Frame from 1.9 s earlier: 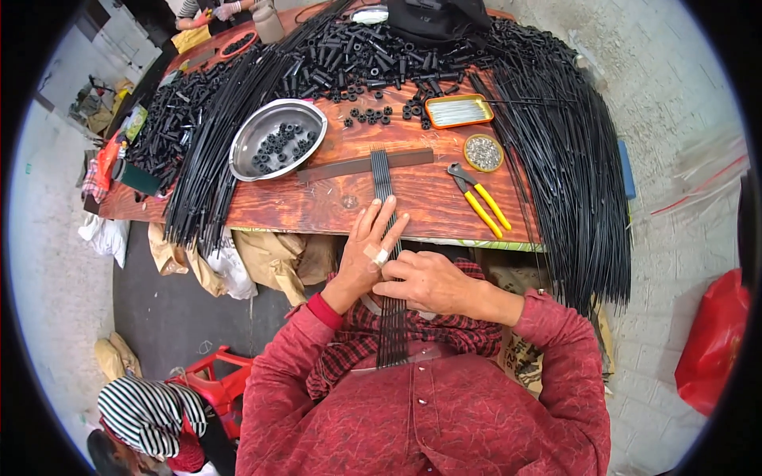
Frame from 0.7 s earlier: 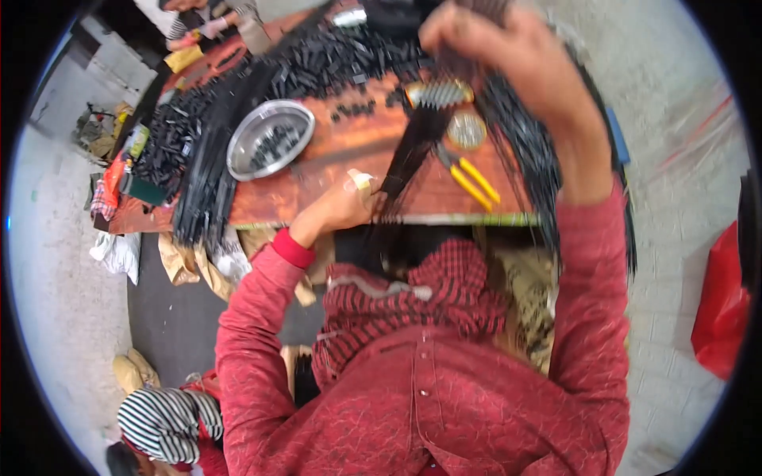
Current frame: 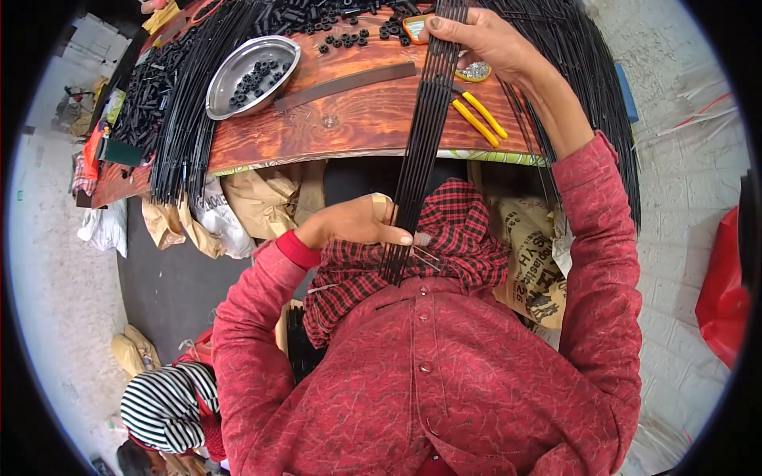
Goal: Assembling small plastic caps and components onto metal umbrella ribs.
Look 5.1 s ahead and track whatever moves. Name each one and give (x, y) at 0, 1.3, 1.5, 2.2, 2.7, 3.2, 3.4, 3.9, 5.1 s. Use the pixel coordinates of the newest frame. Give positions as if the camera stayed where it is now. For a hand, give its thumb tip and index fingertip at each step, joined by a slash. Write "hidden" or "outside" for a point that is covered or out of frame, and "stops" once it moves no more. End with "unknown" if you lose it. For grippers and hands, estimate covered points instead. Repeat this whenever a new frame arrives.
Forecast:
bundle of black umbrella ribs threaded with wire: (425, 137) (429, 210) (417, 166) (295, 83) (265, 42) (352, 125) (346, 116) (345, 115) (419, 279)
left hand: (402, 248)/(404, 243) (358, 212)/(358, 205) (255, 205)/(270, 188) (172, 62)/(188, 36) (167, 10)/outside (312, 78)/(321, 69) (295, 39)/(315, 32) (325, 34)/(339, 34) (340, 143)/(347, 126)
right hand: (429, 25)/(425, 42) (409, 218)/(433, 227) (408, 174)/(427, 190) (283, 95)/(307, 122) (266, 61)/(287, 82) (351, 139)/(351, 154) (349, 132)/(347, 147) (354, 102)/(333, 120) (384, 170)/(372, 186)

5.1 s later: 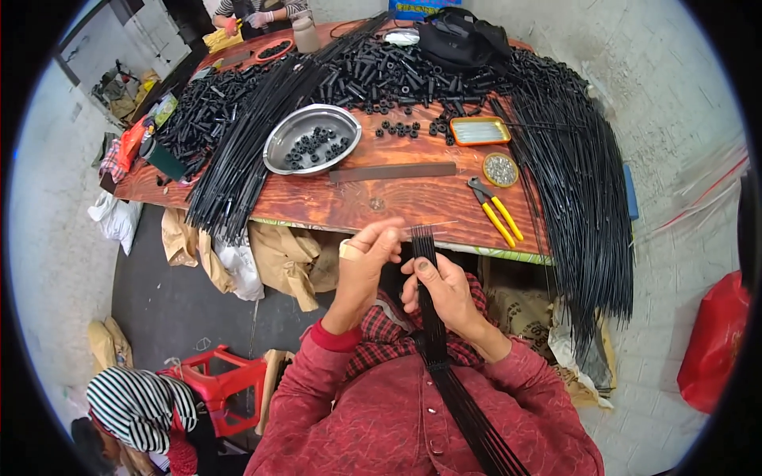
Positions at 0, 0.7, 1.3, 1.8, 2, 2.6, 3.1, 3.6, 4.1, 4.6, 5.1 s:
bundle of black umbrella ribs threaded with wire: (436, 351) (439, 337) (442, 332) (452, 322) (457, 320) (459, 320) (462, 316) (461, 321) (456, 329) (458, 327) (456, 337)
short black plastic notched cap: hidden hidden hidden hidden hidden hidden hidden hidden hidden (426, 195) (430, 212)
left hand: (389, 229)/(394, 215) (407, 222)/(410, 215) (415, 221)/(417, 215) (442, 115)/(438, 112) (443, 122)/(431, 118) (385, 92)/(382, 92) (416, 95)/(406, 95) (408, 159)/(398, 149) (395, 145)/(403, 147) (422, 190)/(437, 187) (423, 208)/(434, 205)
right hand: (422, 259)/(407, 269) (430, 240)/(418, 248) (428, 235)/(419, 236) (442, 232)/(437, 238) (448, 230)/(443, 238) (450, 230)/(445, 240) (461, 229)/(454, 239) (453, 229)/(447, 237) (455, 230)/(448, 238) (452, 229)/(444, 238) (449, 237)/(439, 239)

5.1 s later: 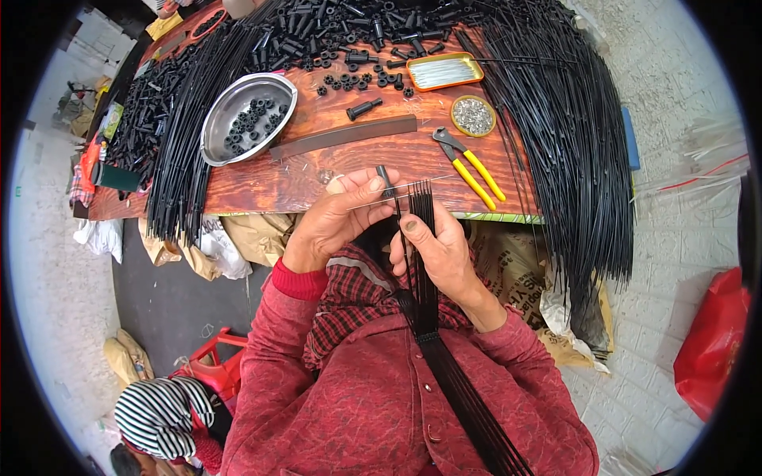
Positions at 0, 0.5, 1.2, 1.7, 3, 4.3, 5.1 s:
short black plastic notched cap: (386, 182) (387, 187) (381, 189) (376, 190) (378, 187) (368, 194) (369, 190)
left hand: (375, 180)/(391, 171) (376, 184)/(395, 179) (368, 186)/(386, 179) (363, 190)/(383, 180) (359, 206)/(379, 178) (367, 213)/(373, 187) (369, 208)/(371, 185)
right hand: (408, 215)/(399, 214) (406, 216)/(398, 218) (401, 218)/(389, 217) (401, 218)/(387, 216) (393, 217)/(388, 216) (394, 222)/(382, 229) (392, 224)/(380, 228)

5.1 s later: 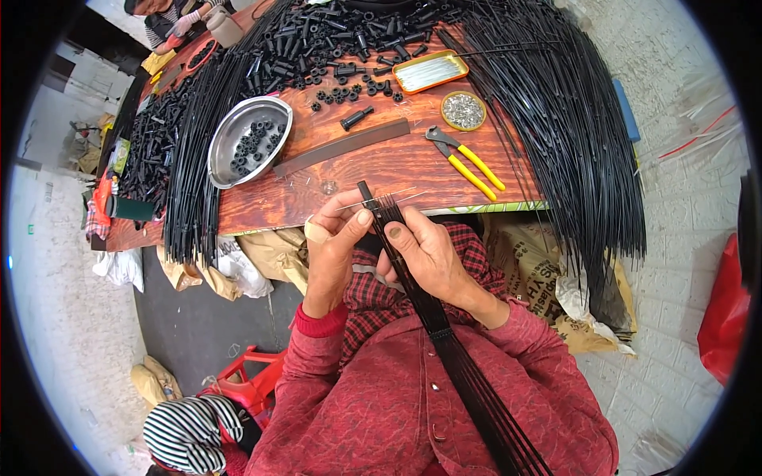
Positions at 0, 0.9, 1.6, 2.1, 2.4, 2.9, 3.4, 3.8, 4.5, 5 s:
short black plastic notched cap: (367, 196) (358, 206) (368, 200) (372, 197) (370, 194) (374, 190) (387, 187) (379, 190) (377, 203) (378, 205)
long black plastic runner sleeve: (356, 118) (356, 118) (356, 118) (356, 118) (356, 118) (356, 118) (359, 113) (360, 151) (362, 169) (366, 174)
left hand: (369, 213)/(369, 191) (358, 221)/(364, 206) (366, 216)/(371, 194) (349, 213)/(349, 218) (359, 205)/(360, 214) (358, 194)/(364, 198) (357, 122)/(351, 109) (351, 154)/(367, 145) (356, 174)/(363, 163) (365, 182)/(370, 162)
right hand: (391, 225)/(382, 231) (381, 232)/(376, 242) (384, 217)/(364, 215) (385, 213)/(376, 220) (382, 212)/(369, 213) (387, 206)/(374, 211) (398, 205)/(390, 211) (391, 206)/(378, 207) (387, 211)/(371, 213) (389, 211)/(374, 214)

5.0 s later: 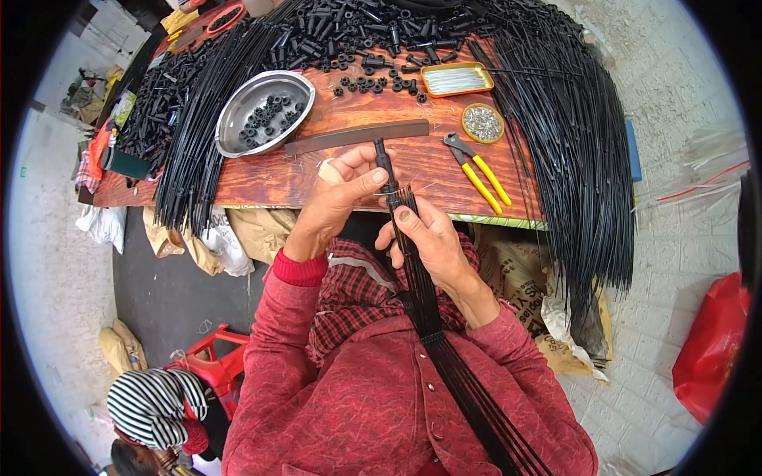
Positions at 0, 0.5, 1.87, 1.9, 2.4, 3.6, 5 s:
bundle of black umbrella ribs threaded with wire: (431, 334) (431, 335) (431, 334) (432, 335) (433, 337) (378, 211) (357, 215)
long black plastic runner sleeve: (385, 165) (381, 166) (367, 168) (367, 168) (358, 180) (381, 95) (332, 108)
left hand: (383, 172)/(390, 154) (387, 176)/(387, 156) (371, 182)/(373, 174) (372, 185)/(373, 175) (362, 210)/(367, 177) (362, 160)/(346, 130) (337, 144)/(337, 125)
right hand: (403, 205)/(385, 207) (403, 206)/(384, 206) (392, 211)/(375, 214) (391, 211)/(374, 215) (386, 220)/(366, 227) (378, 128)/(377, 118) (342, 154)/(353, 125)

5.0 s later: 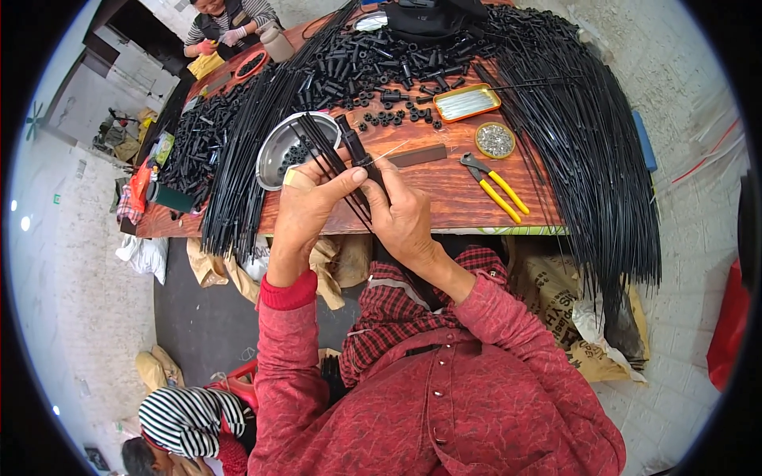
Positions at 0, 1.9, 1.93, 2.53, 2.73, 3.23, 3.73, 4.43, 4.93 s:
long black plastic runner sleeve: (354, 142) (353, 144) (352, 144) (356, 145) (351, 154) (346, 156) (346, 158) (346, 156) (346, 164)
left hand: (361, 172)/(359, 156) (357, 176)/(355, 159) (357, 176)/(354, 160) (360, 177)/(357, 160) (354, 183)/(351, 166) (356, 186)/(359, 167) (350, 179)/(359, 168) (351, 180)/(356, 167) (349, 187)/(355, 172)
right hand: (367, 180)/(373, 155) (379, 184)/(389, 191) (378, 185)/(389, 193) (378, 186)/(389, 191) (377, 191)/(390, 197) (373, 199)/(382, 198) (375, 198)/(386, 201) (375, 196)/(389, 206) (369, 197)/(385, 203)

